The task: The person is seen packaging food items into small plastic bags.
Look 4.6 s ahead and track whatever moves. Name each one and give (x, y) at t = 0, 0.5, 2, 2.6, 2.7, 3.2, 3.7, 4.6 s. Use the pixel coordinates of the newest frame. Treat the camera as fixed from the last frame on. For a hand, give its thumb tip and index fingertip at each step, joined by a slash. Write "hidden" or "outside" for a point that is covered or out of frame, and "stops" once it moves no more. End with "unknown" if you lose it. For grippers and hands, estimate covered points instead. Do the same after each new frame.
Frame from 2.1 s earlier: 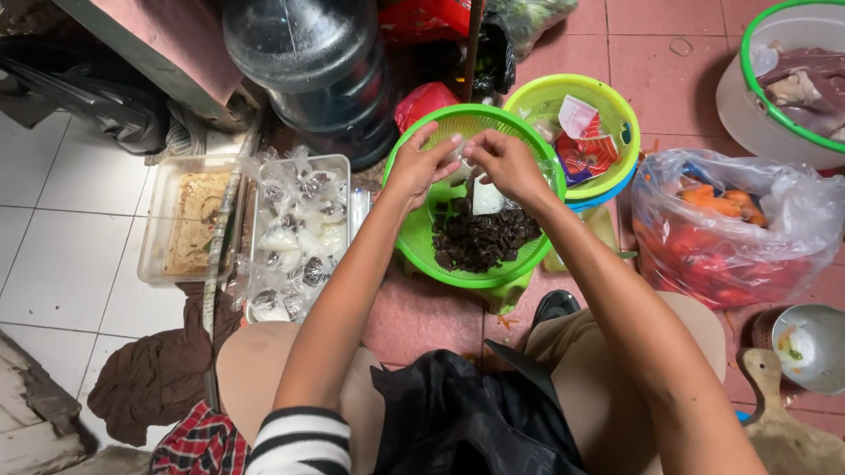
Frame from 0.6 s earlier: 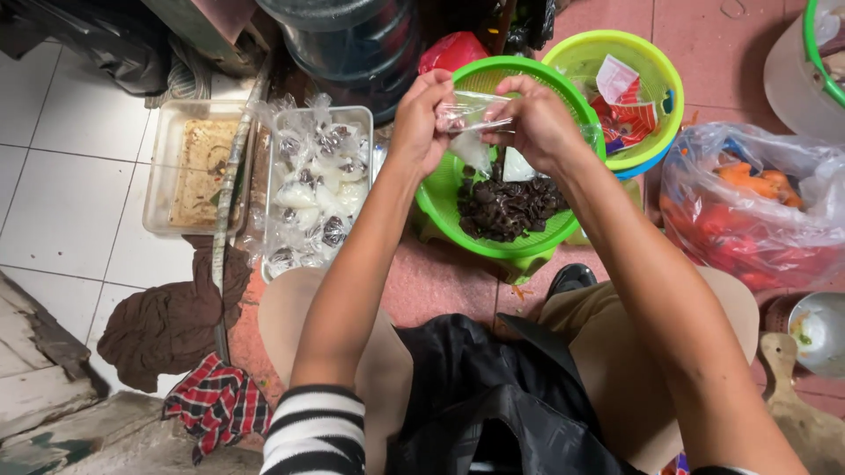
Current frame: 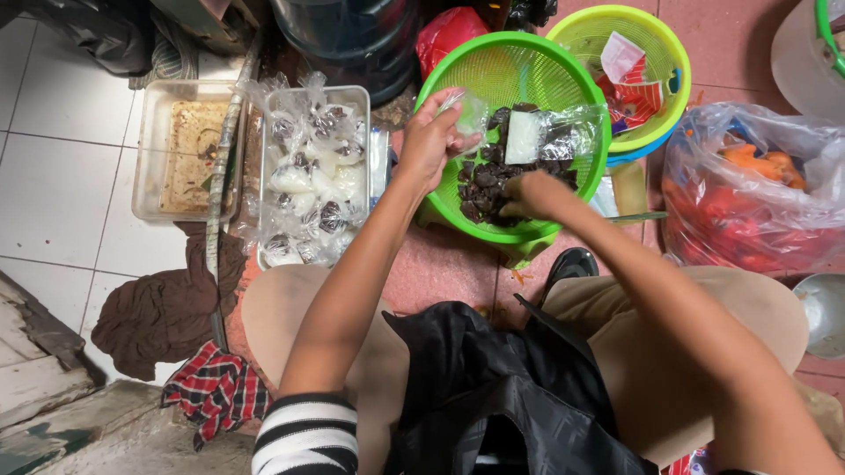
small clear plastic bag with white filling: (465, 129) (472, 149) (496, 146) (501, 143) (501, 134) (505, 134) (505, 147) (464, 123)
handful of dark mushroom pieces: hidden (500, 188) (527, 109) (518, 119) (522, 124) (520, 130) (527, 129) (467, 137)
left hand: (461, 107)/(463, 93) (465, 111)/(463, 132) (480, 117)/(495, 118) (481, 113)/(505, 116) (475, 110)/(504, 110) (465, 98)/(511, 102) (455, 85)/(513, 102) (437, 67)/(451, 82)
right hand: (503, 211)/(507, 188) (494, 215)/(487, 190) (536, 114)/(530, 100) (529, 135)/(523, 113) (528, 128)/(529, 106) (523, 117)/(531, 96) (527, 106)/(522, 96) (512, 128)/(509, 135)

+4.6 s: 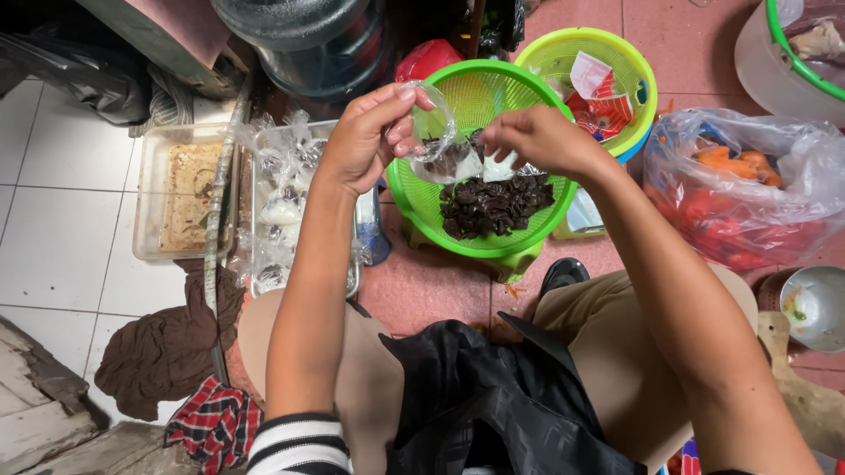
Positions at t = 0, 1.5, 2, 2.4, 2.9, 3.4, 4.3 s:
small clear plastic bag with white filling: (438, 142) (453, 156) (466, 146) (471, 147) (481, 209) (481, 202) (489, 197)
left hand: (408, 92)/(423, 105) (431, 112)/(455, 126) (443, 118)/(469, 116) (441, 129)/(443, 114) (503, 225)/(508, 187) (467, 185)/(484, 188) (476, 198)/(490, 187)
right hand: (489, 144)/(487, 150) (488, 123)/(490, 120) (472, 130)/(473, 106) (482, 138)/(484, 123) (486, 187)/(472, 165) (527, 159)/(538, 130) (520, 188)/(531, 199)

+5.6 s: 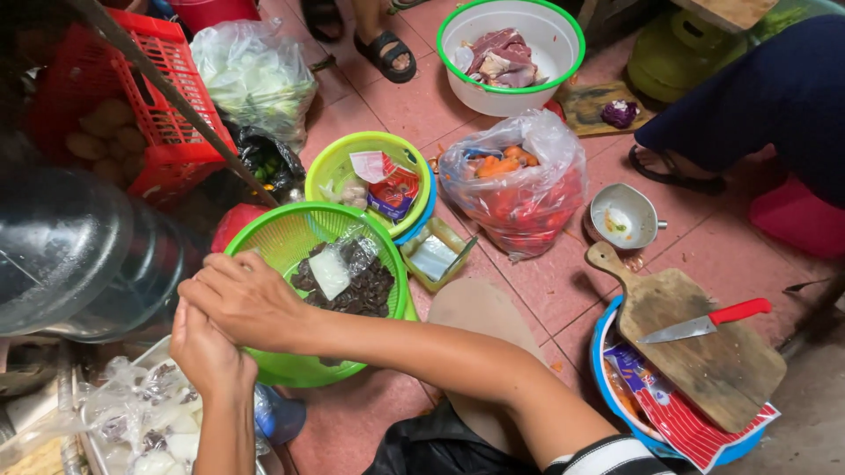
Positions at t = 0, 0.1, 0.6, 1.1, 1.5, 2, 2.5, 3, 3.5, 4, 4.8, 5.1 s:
small clear plastic bag with white filling: hidden hidden (185, 275) (217, 321) (230, 328) (152, 377) hidden hidden hidden hidden hidden hidden
small clear plastic bag with white filling: (339, 264) (339, 264) (339, 264) (339, 264) (339, 264) (339, 264) (339, 264) (349, 249) (337, 258) (321, 293) (274, 270) (276, 274)
left hand: (194, 288)/(196, 271) (187, 293)/(188, 275) (186, 285)/(182, 285) (182, 294)/(189, 286) (211, 299)/(232, 290) (149, 370)/(139, 367) (11, 408)/outside (43, 384)/(37, 376) (231, 320)/(224, 309) (319, 288)/(303, 295) (230, 279)/(253, 274) (238, 276)/(264, 271)
right hand: (202, 306)/(190, 290) (194, 305)/(181, 289) (196, 261)/(181, 227) (203, 311)/(193, 291) (199, 289)/(183, 282) (272, 285)/(260, 274) (271, 304)/(262, 298) (373, 234)/(391, 218) (345, 234)/(348, 232) (284, 269)/(305, 266) (283, 244)/(271, 234) (270, 236)/(266, 231)

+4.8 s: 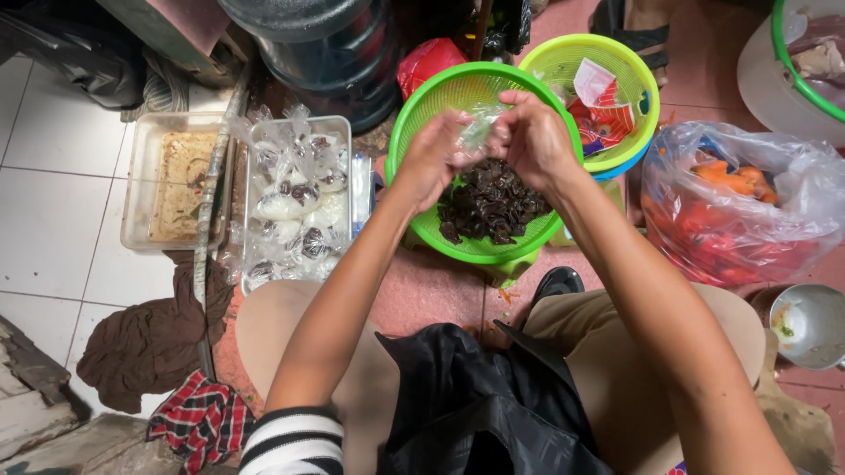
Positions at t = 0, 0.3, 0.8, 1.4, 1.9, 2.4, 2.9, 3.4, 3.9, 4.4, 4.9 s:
small clear plastic bag with white filling: (478, 132) (477, 138) (439, 132) (417, 130) (470, 162) (479, 150) (488, 148) (470, 135) (459, 154) (466, 132) (446, 193)
handful of dark mushroom pieces: hidden hidden hidden (478, 192) (486, 147) (487, 142) (492, 148) (473, 157) (454, 165) hidden hidden
left hand: (448, 114)/(465, 123) (458, 117)/(476, 127) (391, 82)/(424, 92) (389, 88)/(418, 100) (437, 119)/(477, 136) (435, 129)/(481, 126) (430, 126)/(484, 126) (424, 107)/(474, 110) (440, 143)/(455, 124) (467, 149)/(458, 84) (451, 174)/(461, 181)
right hand: (508, 113)/(502, 97) (503, 97)/(497, 91) (480, 209)/(469, 195) (483, 186)/(477, 180) (501, 142)/(489, 133) (493, 131)/(484, 127) (514, 109)/(503, 109) (543, 119)/(526, 112) (480, 148)/(478, 128) (458, 148)/(460, 121) (478, 179)/(458, 145)

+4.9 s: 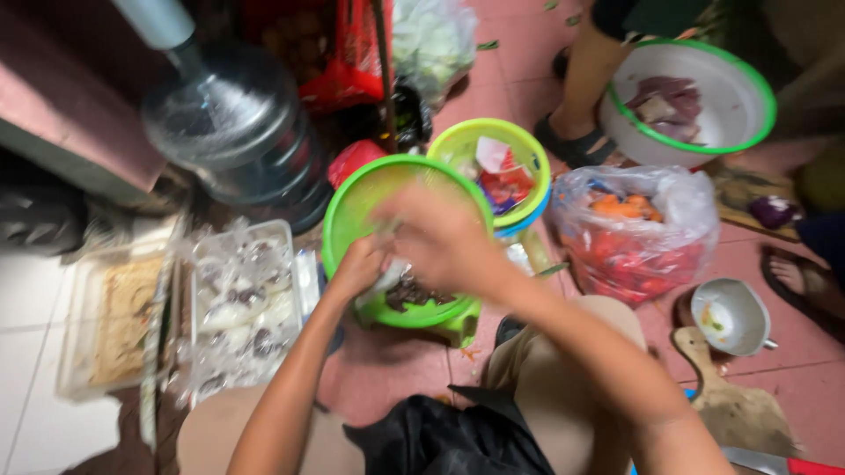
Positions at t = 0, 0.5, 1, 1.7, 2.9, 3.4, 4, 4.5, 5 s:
small clear plastic bag with white filling: (387, 268) (407, 292) (402, 193) (367, 235) (188, 289) (254, 272) (236, 263) hidden hidden
small clear plastic bag with white filling: hidden hidden hidden hidden hidden hidden hidden (281, 273) (370, 212)
left hand: (392, 251)/(403, 256) (413, 273)/(414, 284) (387, 190)/(393, 189) (386, 211)/(391, 203) (271, 241)/(281, 249) (234, 291)/(225, 289) (206, 270)/(197, 266) (252, 269)/(236, 264) (357, 199)/(362, 200)
right hand: (398, 253)/(375, 229) (427, 279)/(435, 275) (418, 238)/(392, 237) (386, 229)/(383, 207) (238, 185)/(235, 178) (300, 290)/(302, 289) (300, 264)/(300, 262) (291, 248)/(287, 247) (365, 188)/(374, 187)

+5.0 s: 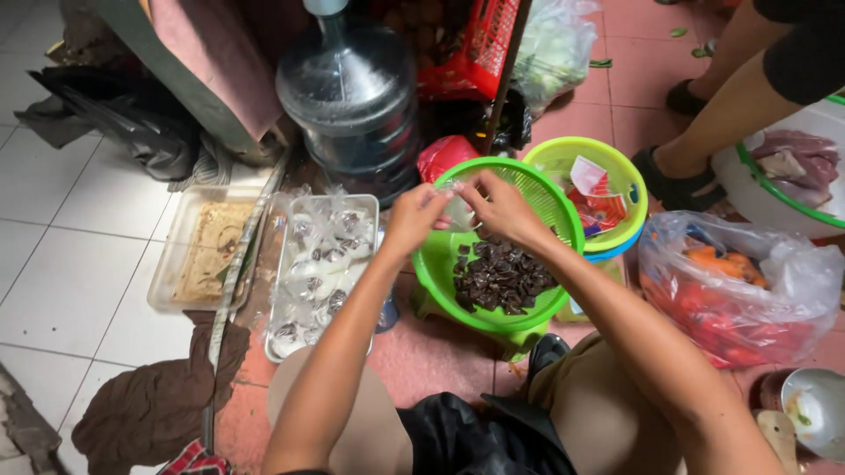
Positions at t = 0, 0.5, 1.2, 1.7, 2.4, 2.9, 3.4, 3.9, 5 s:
small clear plastic bag with white filling: (457, 211) (461, 207) (457, 239) (455, 242) (459, 236) (463, 243) (486, 258) (456, 256) (470, 162)
handful of dark mushroom pieces: hidden hidden hidden hidden (472, 219) (479, 238) (486, 258) (455, 260) (476, 161)
left hand: (447, 197)/(450, 199) (446, 193)/(459, 201) (441, 213)/(449, 207) (437, 218)/(455, 218) (456, 234)/(456, 211) (459, 225)/(460, 206) (496, 243)/(504, 232) (475, 243)/(474, 245) (450, 186)/(456, 179)
right hand: (459, 188)/(466, 188) (470, 194)/(460, 188) (494, 279)/(481, 249) (489, 263)/(480, 255) (475, 218)/(461, 205) (477, 216)/(472, 184) (467, 169)/(469, 165) (494, 239)/(494, 228) (451, 246)/(431, 249)

